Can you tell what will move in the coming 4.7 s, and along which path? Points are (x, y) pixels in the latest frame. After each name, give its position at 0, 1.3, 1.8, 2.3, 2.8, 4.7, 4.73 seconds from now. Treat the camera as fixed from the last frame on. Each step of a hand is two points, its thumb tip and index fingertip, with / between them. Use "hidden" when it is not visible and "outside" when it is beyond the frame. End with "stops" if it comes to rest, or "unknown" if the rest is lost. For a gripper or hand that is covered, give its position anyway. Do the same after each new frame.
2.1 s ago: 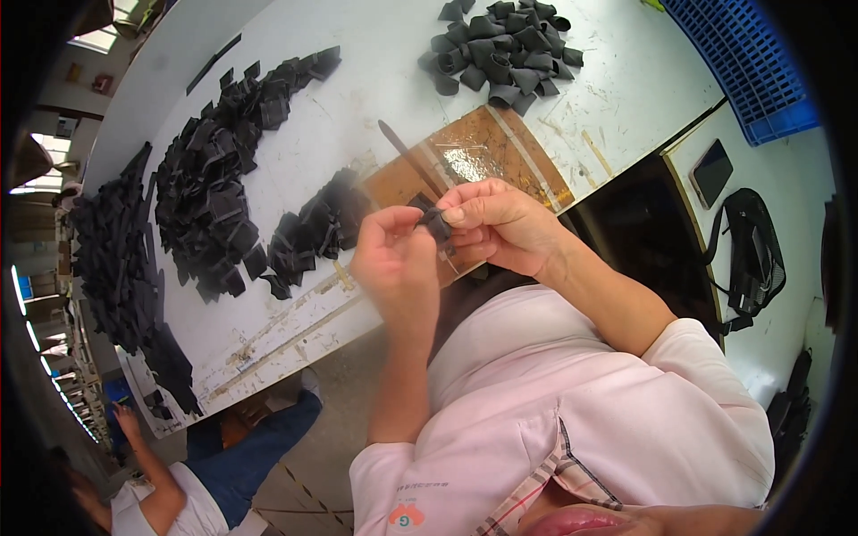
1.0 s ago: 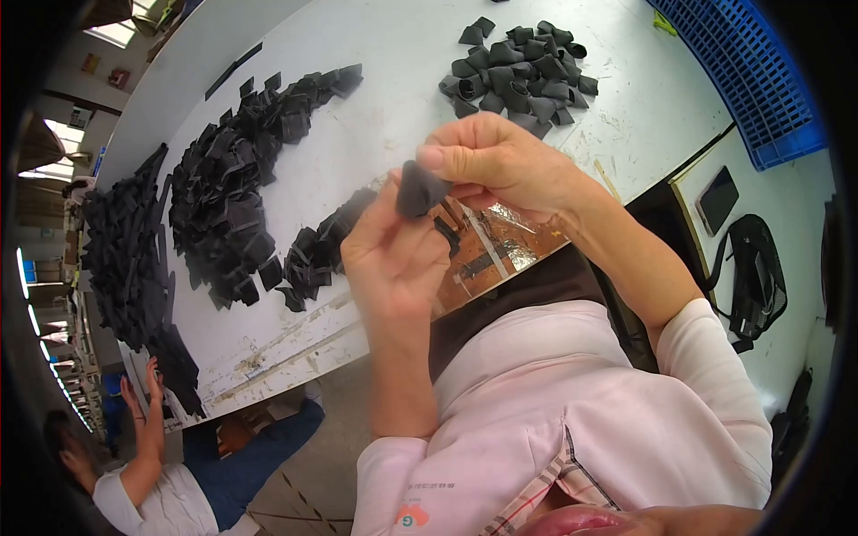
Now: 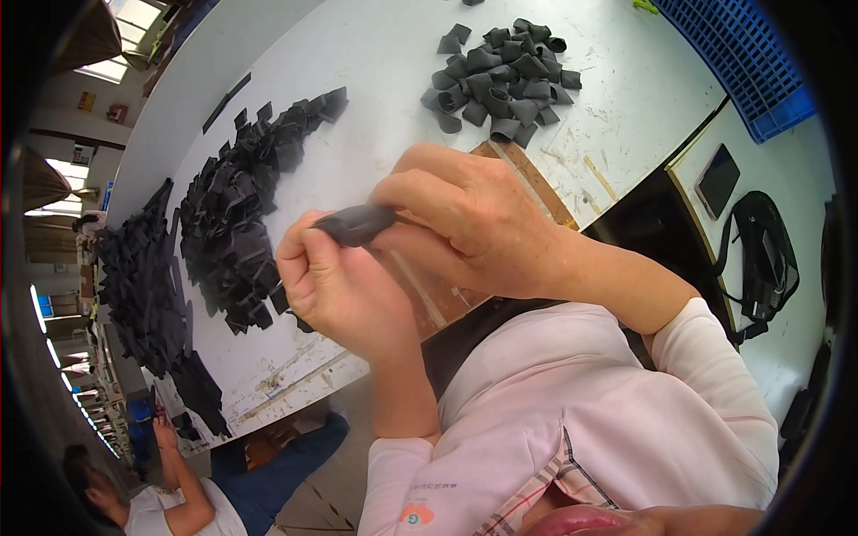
small black fabric piece: (431, 261) (431, 261) (432, 247) (430, 249) (457, 249) (457, 260) (460, 263)
left hand: (315, 232)/(319, 220) (387, 220)/(391, 221) (439, 259)/(428, 257) (423, 259)/(414, 262) (455, 265)/(448, 264) (456, 263)/(456, 264) (455, 261)/(455, 262)
right hand: (394, 237)/(387, 201) (411, 224)/(422, 215) (466, 197)/(473, 185) (461, 260)/(472, 254) (457, 247)/(454, 250) (469, 257)/(466, 248) (468, 260)/(466, 251)

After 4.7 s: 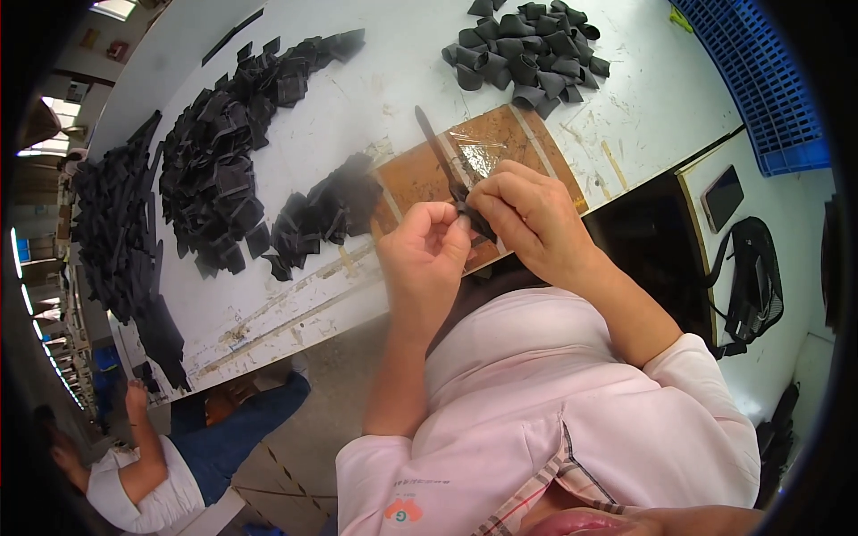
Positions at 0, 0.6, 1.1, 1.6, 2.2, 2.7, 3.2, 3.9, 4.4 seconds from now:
small black fabric piece: (471, 217) (463, 199) (395, 137) (433, 131) (401, 146) (412, 128) (417, 133) hidden hidden
left hand: (465, 214)/(464, 216) (450, 199)/(442, 179) (351, 144)/(363, 107) (417, 131)/(394, 91) (346, 163)/(356, 149) (392, 121)/(390, 106) (389, 176)/(380, 168) (407, 243)/(407, 236) (389, 231)/(388, 224)
right hand: (481, 215)/(480, 205) (479, 176)/(481, 183) (407, 95)/(429, 140) (442, 138)/(453, 108) (449, 164)/(441, 133) (463, 142)/(453, 123) (469, 106)/(474, 112) (424, 229)/(444, 245) (437, 242)/(448, 237)

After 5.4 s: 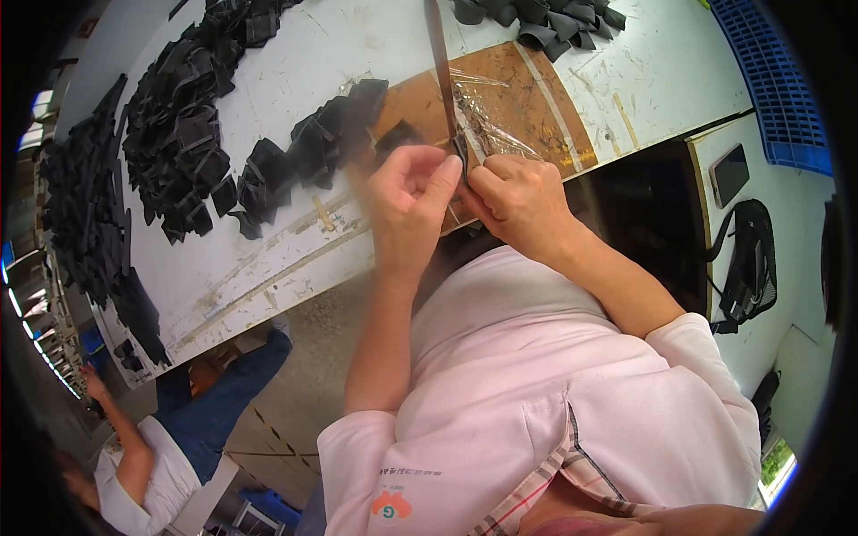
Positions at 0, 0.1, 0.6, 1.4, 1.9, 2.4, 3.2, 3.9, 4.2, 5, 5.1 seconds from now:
small black fabric piece: (459, 153) (454, 158) (453, 163) (453, 172) (399, 54) (421, 69) (396, 64) (379, 49) (395, 58) (514, 20) (483, 82)
left hand: (452, 163)/(445, 162) (452, 162)/(448, 164) (444, 173)/(443, 171) (432, 175)/(425, 153) (332, 75)/(349, 26) (376, 76)/(366, 40) (317, 80)/(335, 66) (352, 46)/(339, 13) (378, 64)/(374, 47) (437, 124)/(354, 51) (474, 139)/(436, 95)
right hand: (467, 192)/(487, 195) (470, 197)/(485, 198) (463, 195)/(474, 175) (469, 157)/(465, 153) (401, 5)/(430, 68) (420, 27)/(435, 82) (462, 91)/(470, 79) (447, 63)/(459, 50) (438, 82)/(459, 70) (558, 26)/(525, 65) (525, 74)/(504, 125)

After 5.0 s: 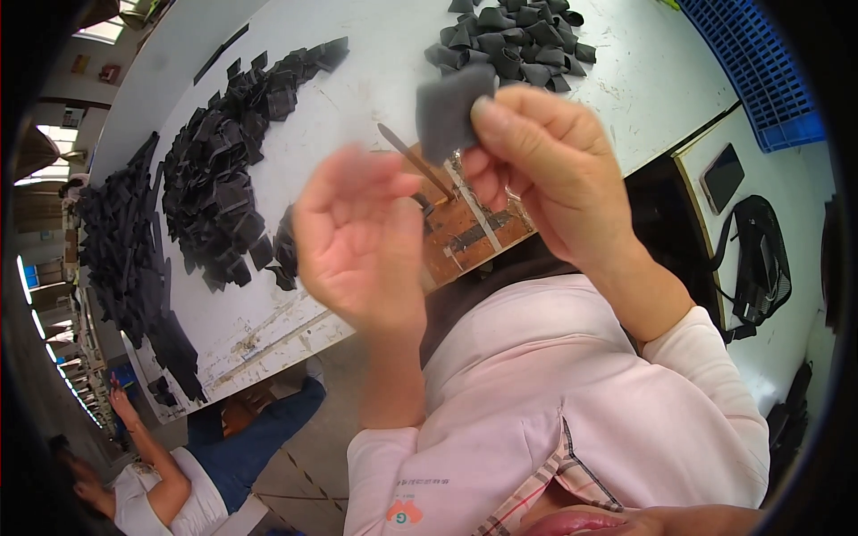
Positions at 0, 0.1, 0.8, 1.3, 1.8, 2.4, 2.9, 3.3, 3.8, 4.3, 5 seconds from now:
small black fabric piece: (452, 114) (445, 157) (451, 223) hidden hidden hidden hidden hidden hidden hidden (401, 39)
small black fabric piece: (422, 205) (422, 205) (422, 205) (411, 202) (402, 209) (432, 232) (437, 248) (446, 245) (450, 253) (446, 253) (443, 228)
left hand: (407, 203)/(348, 153) (442, 206)/(413, 175) (452, 245)/(443, 243) (422, 220)/(406, 208) (393, 224)/(388, 218) (396, 228)/(404, 220) (421, 239)/(423, 237) (414, 237)/(423, 232) (426, 248)/(435, 242) (428, 250)/(431, 243) (440, 225)/(435, 213)
right hand: (483, 112)/(467, 146) (477, 147)/(467, 191) (479, 234)/(479, 221) (496, 119)/(496, 118) (453, 245)/(457, 241) (442, 203)/(438, 219) (441, 220)/(443, 227) (455, 214)/(451, 217) (453, 221)/(449, 230) (451, 226)/(448, 232) (469, 206)/(469, 204)

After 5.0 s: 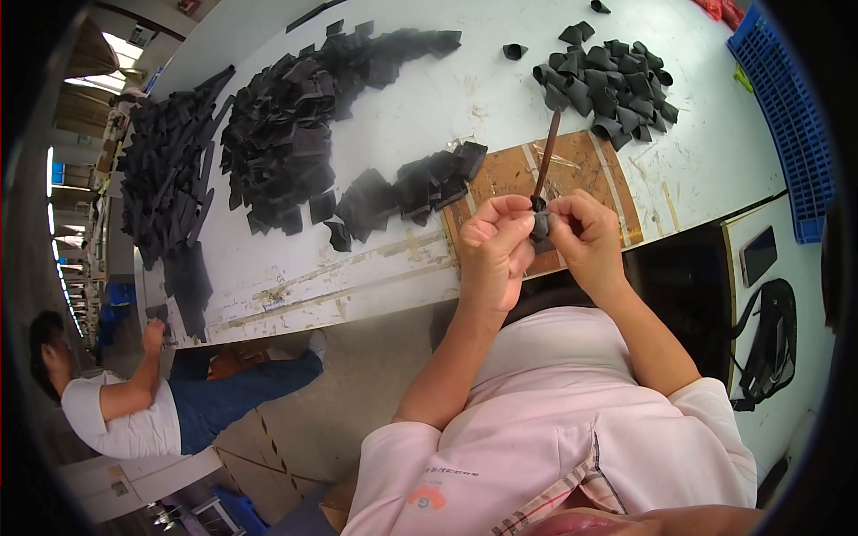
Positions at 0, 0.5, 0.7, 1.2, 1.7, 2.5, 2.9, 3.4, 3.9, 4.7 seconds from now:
small black fabric piece: (539, 224) (541, 160) (533, 142) (554, 142) (523, 142) (498, 101) (457, 82) hidden hidden hidden
small black fabric piece: (506, 220) (506, 220) (506, 220) (506, 220) (506, 220) (481, 223) (497, 238) (549, 240) (546, 240) (540, 223)
left hand: (526, 225)/(524, 212) (504, 152)/(506, 141) (492, 130)/(504, 123) (527, 119)/(521, 96) (477, 142)/(483, 138) (469, 229)/(458, 223) (487, 233)/(473, 217) (523, 242)/(523, 213) (522, 246)/(525, 235) (524, 221)/(524, 202)
right hand: (552, 216)/(553, 214) (549, 126)/(557, 163) (534, 109)/(549, 148) (537, 169)/(551, 127) (550, 154)/(551, 144) (574, 193)/(565, 173) (582, 103)/(561, 92) (551, 218)/(544, 229) (548, 217)/(546, 228) (552, 216)/(551, 215)

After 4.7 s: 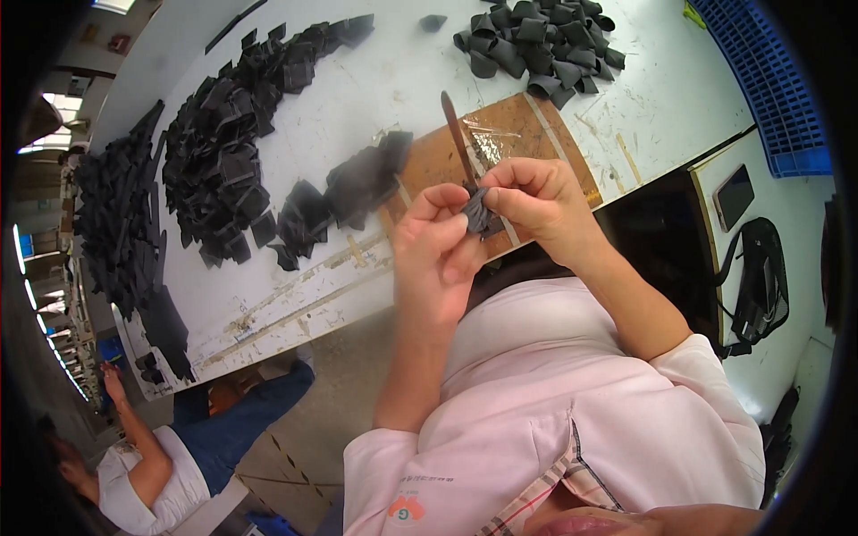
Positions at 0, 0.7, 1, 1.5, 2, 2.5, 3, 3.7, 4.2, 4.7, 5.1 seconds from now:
small black fabric piece: (479, 212) (443, 130) (435, 125) (420, 135) (415, 123) hidden hidden hidden hidden hidden hidden
small black fabric piece: hidden hidden hidden hidden hidden (425, 160) (474, 208) (462, 198) (470, 175) (448, 130) (404, 120)
left hand: (458, 214)/(455, 192) (419, 126)/(397, 82) (389, 115)/(396, 99) (366, 146)/(378, 130) (403, 157)/(414, 128) (414, 180)/(418, 176) (449, 224)/(451, 211) (449, 196)/(436, 186) (427, 171)/(424, 153) (417, 117)/(389, 74) (330, 117)/(358, 110)
right hand: (492, 200)/(491, 200) (458, 112)/(465, 115) (438, 170)/(460, 112) (463, 149)/(472, 141) (464, 137)/(468, 124) (478, 187)/(485, 209) (471, 194)/(466, 202) (475, 195)/(480, 185) (471, 146)/(489, 181) (472, 104)/(474, 106) (435, 151)/(445, 111)

